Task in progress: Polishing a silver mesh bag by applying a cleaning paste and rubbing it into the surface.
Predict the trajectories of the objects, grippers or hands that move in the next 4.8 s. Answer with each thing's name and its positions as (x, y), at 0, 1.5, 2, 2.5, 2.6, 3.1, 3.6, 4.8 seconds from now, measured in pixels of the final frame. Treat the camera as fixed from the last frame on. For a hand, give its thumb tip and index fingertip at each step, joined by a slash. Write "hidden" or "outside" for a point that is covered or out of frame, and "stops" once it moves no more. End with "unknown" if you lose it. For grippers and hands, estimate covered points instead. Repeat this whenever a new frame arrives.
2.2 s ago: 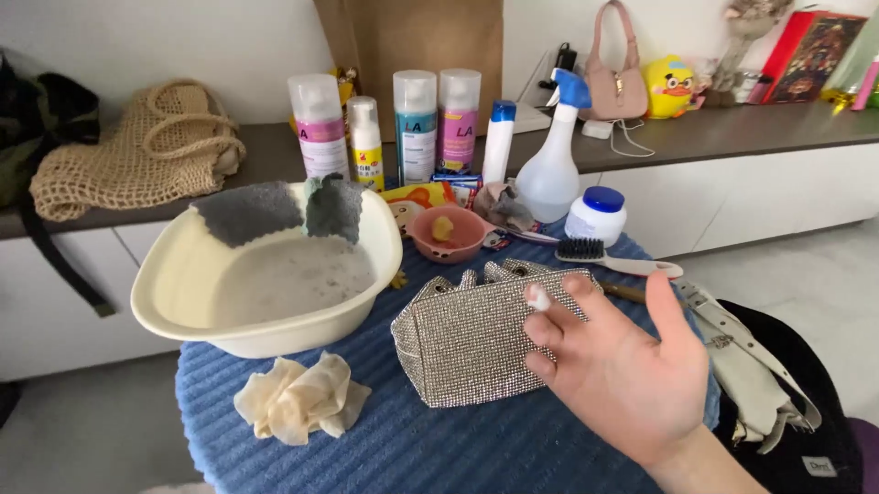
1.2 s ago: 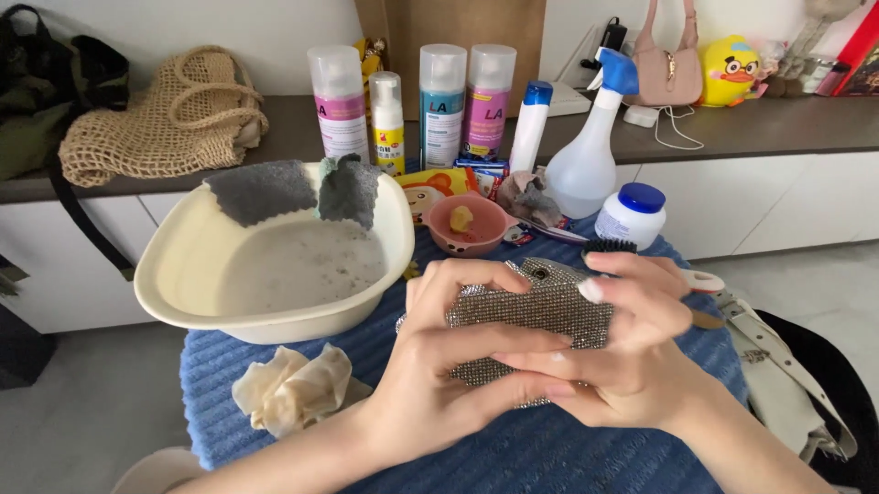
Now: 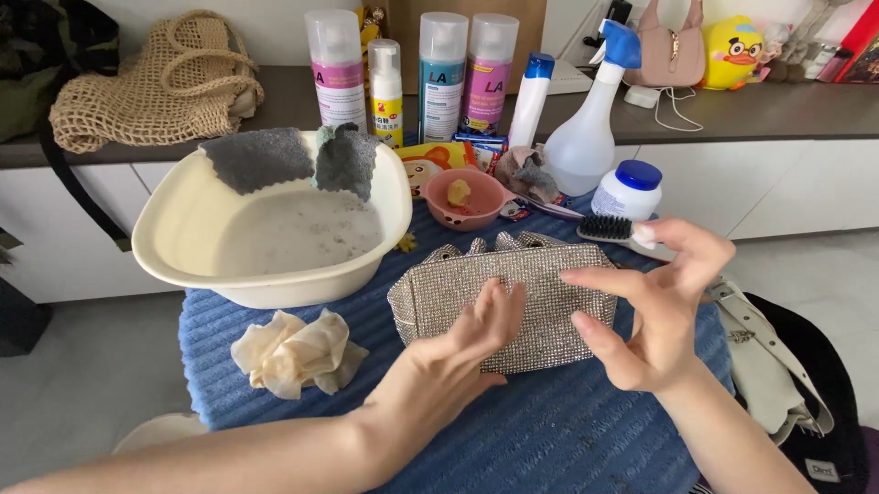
left hand: (501, 381)/(524, 289) (561, 335)/(548, 229) (541, 331)/(525, 221) (535, 337)/(526, 226) (533, 334)/(523, 224) (472, 254)/(452, 174) (462, 252)/(446, 179) (445, 235)/(441, 178)
right hand: (580, 311)/(573, 278) (544, 359)/(553, 273) (545, 344)/(561, 273) (543, 343)/(554, 265) (544, 341)/(558, 267) (527, 344)/(550, 328) (520, 351)/(536, 338) (503, 354)/(484, 306)

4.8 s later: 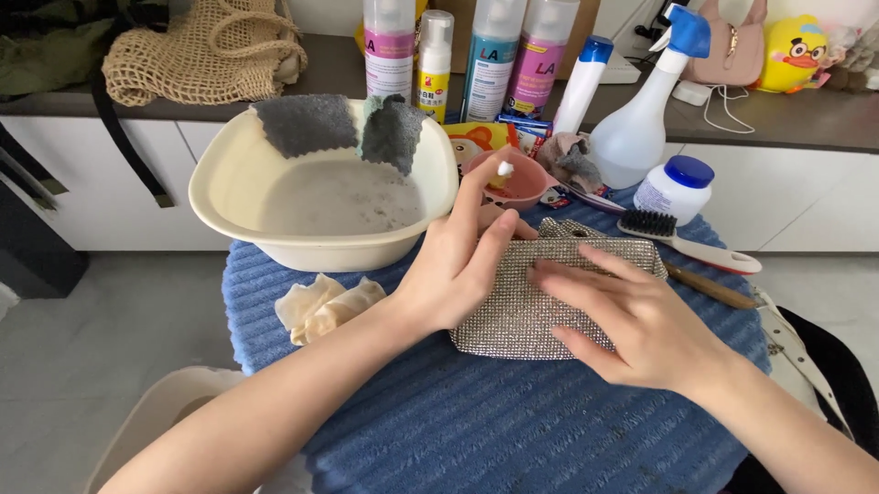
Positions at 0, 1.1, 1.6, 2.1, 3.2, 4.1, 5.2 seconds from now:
left hand: (510, 214)/(507, 156) (496, 200)/(505, 159) (496, 198)/(505, 160) (495, 194)/(506, 157) (494, 190)/(515, 189) (497, 192)/(518, 191) (500, 193)/(521, 197)
right hand: (550, 341)/(536, 292) (487, 363)/(484, 340) (540, 358)/(514, 314) (510, 306)/(504, 306) (522, 381)/(499, 338) (562, 358)/(547, 293) (555, 391)/(522, 347)

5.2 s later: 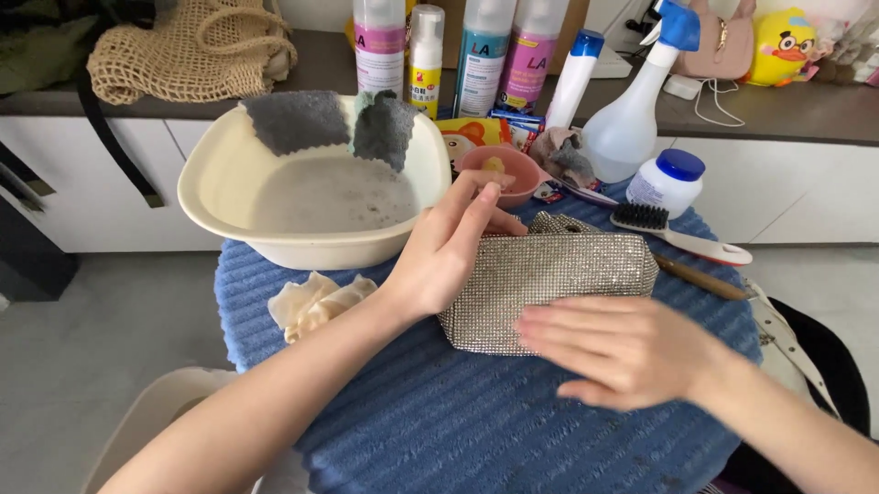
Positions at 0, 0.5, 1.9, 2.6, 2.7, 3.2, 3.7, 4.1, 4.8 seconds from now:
left hand: (491, 187)/(513, 190) (493, 187)/(517, 189) (497, 189)/(519, 189) (497, 190)/(531, 199) (500, 192)/(538, 196) (510, 200)/(549, 190) (513, 205)/(548, 190) (514, 203)/(548, 192) (507, 196)/(528, 187)
right hand: (549, 383)/(517, 340) (541, 383)/(513, 331) (548, 360)/(529, 304) (544, 332)/(538, 305) (551, 303)/(552, 263) (600, 237)/(571, 198) (620, 223)/(581, 191) (623, 220)/(583, 189) (615, 348)/(603, 306)

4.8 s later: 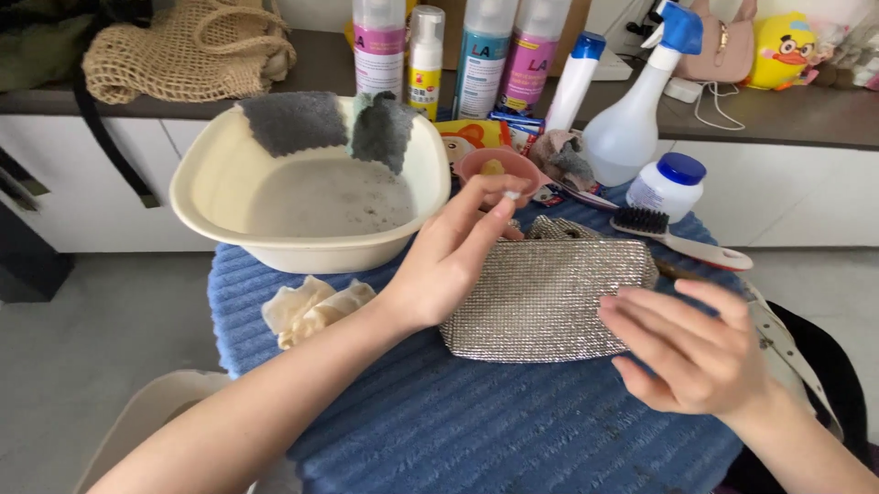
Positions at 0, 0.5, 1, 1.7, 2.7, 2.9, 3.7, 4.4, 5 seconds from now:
left hand: (505, 202)/(527, 192) (509, 204)/(529, 189) (512, 209)/(527, 193) (513, 211)/(527, 195) (516, 219)/(530, 199) (516, 219)/(529, 201) (481, 202)/(518, 185) (527, 249)/(558, 199) (541, 260)/(556, 204)
right hand: (613, 357)/(601, 313) (627, 367)/(609, 334) (623, 355)/(603, 322) (582, 362)/(559, 318) (548, 358)/(535, 313) (531, 388)/(519, 313) (527, 382)/(487, 302) (664, 203)/(566, 200) (665, 194)/(573, 191)

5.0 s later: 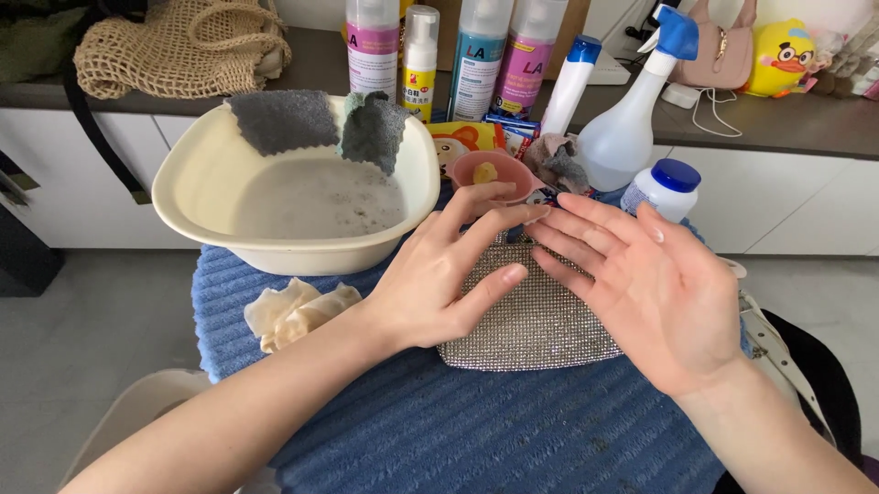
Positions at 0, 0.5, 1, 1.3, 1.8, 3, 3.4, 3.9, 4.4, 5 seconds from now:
silver rhinestone mesh bag: (533, 306) (528, 303) (517, 303) (515, 303) (520, 303) (513, 301) (513, 300) (519, 302) stops
left hand: (520, 268)/(538, 211) (494, 234)/(518, 203) (472, 217)/(496, 191) (468, 212)/(494, 187) (465, 200)/(506, 210) (447, 184)/(499, 193) (469, 195)/(505, 201) (478, 199)/(505, 206) (479, 203)/(503, 210) (481, 202)/(503, 213)
right hand: (647, 203)/(557, 197) (576, 245)/(579, 230) (553, 276)/(551, 258) (548, 277)/(538, 271) (498, 309)/(484, 291) (474, 338)/(450, 297) (472, 343)/(454, 296) (471, 426)/(430, 337) (444, 393)/(441, 295) (455, 424)/(445, 314)

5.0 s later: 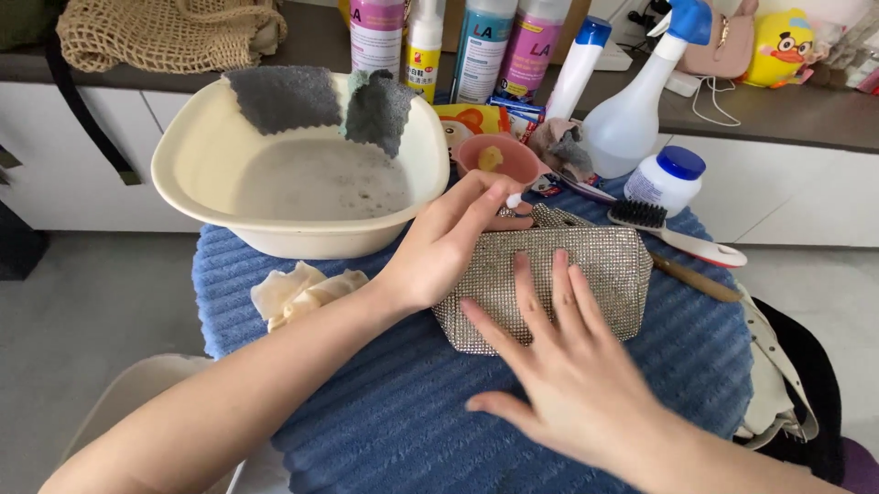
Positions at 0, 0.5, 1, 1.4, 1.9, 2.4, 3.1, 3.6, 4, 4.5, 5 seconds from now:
left hand: (503, 185)/(522, 198) (505, 188)/(525, 203) (502, 188)/(523, 205) (505, 188)/(529, 203) (516, 202)/(535, 189) (544, 244)/(545, 176) (539, 236)/(541, 186) (533, 222)/(536, 196) (533, 220)/(531, 200) (536, 225)/(530, 203) (477, 168)/(495, 167)
right hand: (470, 408)/(462, 299) (463, 414)/(503, 293) (438, 379)/(503, 263) (475, 348)/(552, 279) (560, 231)/(555, 212) (536, 210)/(538, 191) (547, 205)/(544, 192) (540, 205)/(547, 195) (545, 208)/(550, 197) (555, 206)/(556, 191) (590, 232)/(581, 228)

